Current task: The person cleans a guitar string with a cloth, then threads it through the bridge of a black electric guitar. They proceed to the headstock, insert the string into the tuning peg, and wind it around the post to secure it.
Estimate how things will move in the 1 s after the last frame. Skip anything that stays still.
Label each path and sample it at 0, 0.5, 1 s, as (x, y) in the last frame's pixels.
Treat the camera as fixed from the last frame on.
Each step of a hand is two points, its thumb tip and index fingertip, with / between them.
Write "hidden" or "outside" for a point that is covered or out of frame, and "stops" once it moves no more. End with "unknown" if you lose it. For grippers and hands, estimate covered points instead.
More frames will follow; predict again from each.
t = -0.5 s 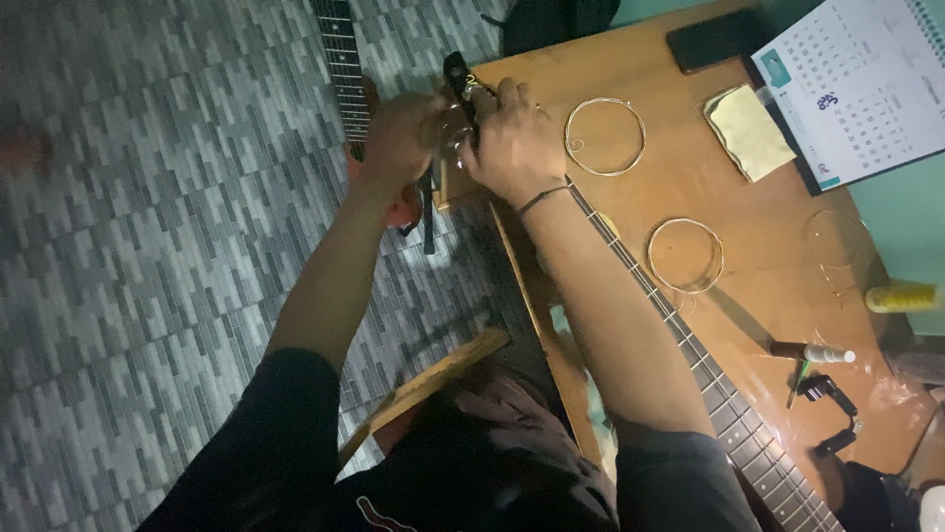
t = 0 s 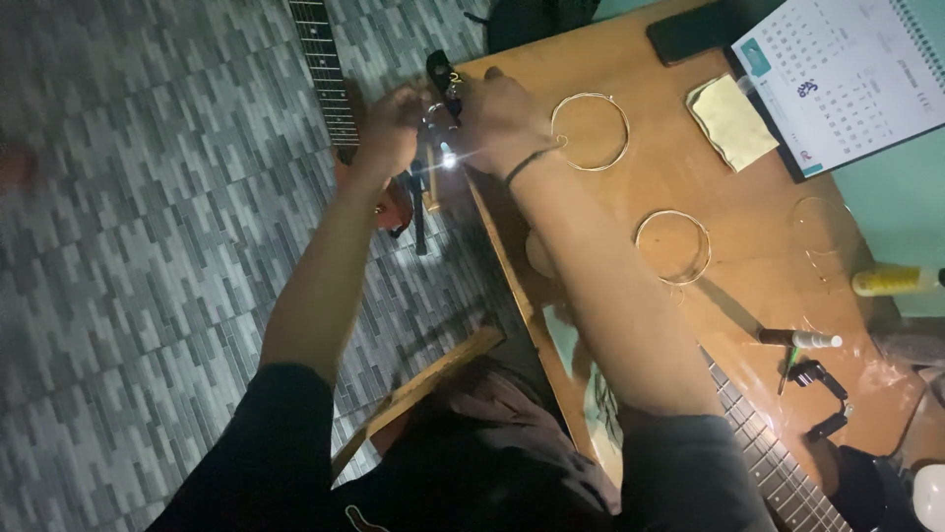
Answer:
metal guitar string: (554, 183) (536, 162) (540, 171)
left hand: (431, 97)/(427, 103) (425, 107)/(422, 116) (415, 101)/(426, 129)
right hand: (430, 120)/(457, 107) (491, 98)/(484, 102) (510, 79)/(538, 91)

